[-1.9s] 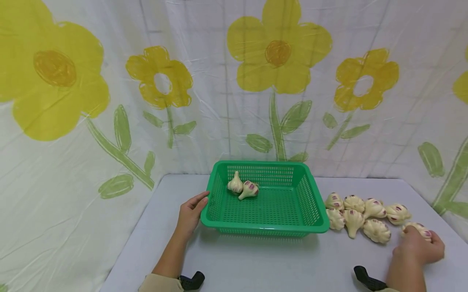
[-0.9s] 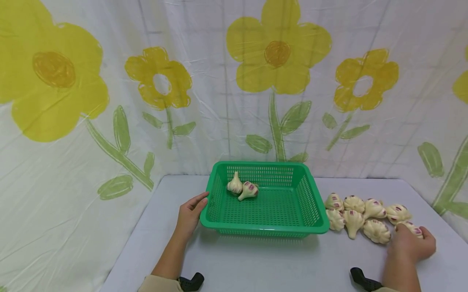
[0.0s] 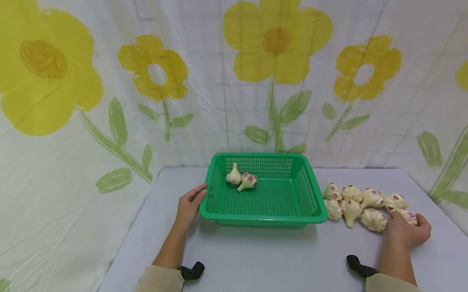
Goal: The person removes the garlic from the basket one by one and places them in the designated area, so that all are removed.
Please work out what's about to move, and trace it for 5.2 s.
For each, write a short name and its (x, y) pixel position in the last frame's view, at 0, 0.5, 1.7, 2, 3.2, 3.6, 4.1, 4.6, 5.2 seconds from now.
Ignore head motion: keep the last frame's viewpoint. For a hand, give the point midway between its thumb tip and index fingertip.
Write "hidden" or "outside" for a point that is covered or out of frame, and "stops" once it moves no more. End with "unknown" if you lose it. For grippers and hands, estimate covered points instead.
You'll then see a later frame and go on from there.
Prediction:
white garlic bulb with purple marks: (248, 181) (248, 181) (248, 181) (248, 181) (248, 181) (248, 181) (248, 181) (243, 183) (240, 188)
right hand: (400, 214) (400, 213) (399, 206) (403, 202) (289, 153) (250, 148) (238, 164) (237, 184) (237, 188)

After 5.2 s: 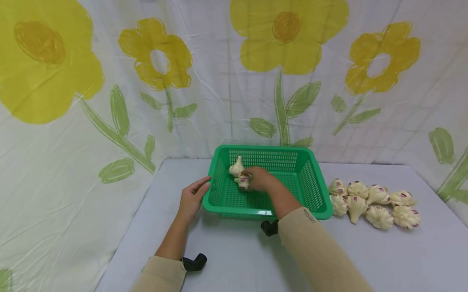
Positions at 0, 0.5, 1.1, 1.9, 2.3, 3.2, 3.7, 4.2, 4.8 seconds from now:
white garlic bulb with purple marks: (244, 182) (242, 188) (242, 190) (242, 192) (242, 192) (249, 187) (280, 184) (325, 179) (354, 202)
right hand: (240, 182) (238, 187) (238, 187) (236, 192) (235, 192) (243, 185) (276, 180) (322, 175) (348, 197)

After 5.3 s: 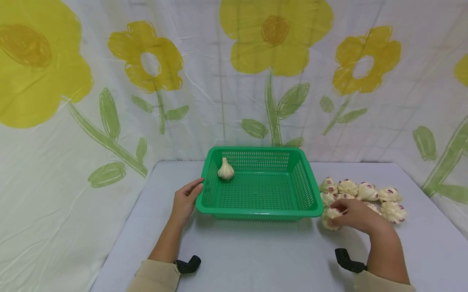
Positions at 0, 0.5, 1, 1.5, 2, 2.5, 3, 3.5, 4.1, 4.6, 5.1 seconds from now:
right hand: (326, 217) (323, 219) (327, 218) (328, 217) (328, 216) (328, 215) (330, 196) (286, 165) (223, 161) (215, 173) (217, 178)

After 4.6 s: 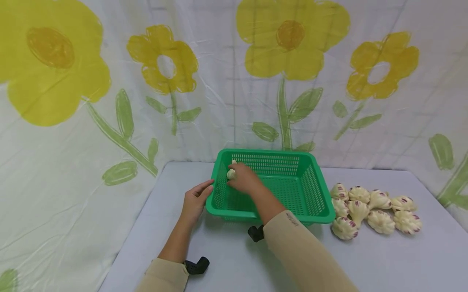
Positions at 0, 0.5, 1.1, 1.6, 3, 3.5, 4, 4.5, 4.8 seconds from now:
white garlic bulb: (233, 173) (233, 174) (234, 175) (234, 178) (235, 183) (233, 184) (230, 186) stops
right hand: (225, 175) (226, 180) (228, 181) (228, 183) (227, 186) stops

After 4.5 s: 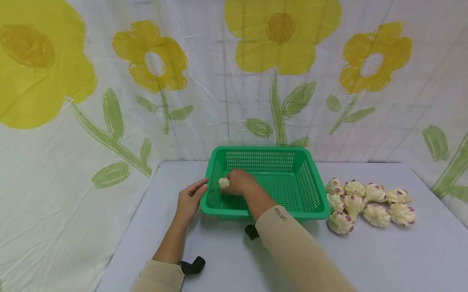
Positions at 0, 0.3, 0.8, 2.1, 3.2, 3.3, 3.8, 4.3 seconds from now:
white garlic bulb: (224, 183) (225, 185) (222, 180) (355, 192) (366, 227) (366, 228) (363, 231) (362, 229)
right hand: (220, 187) (220, 187) (218, 181) (351, 189) (360, 224) stops

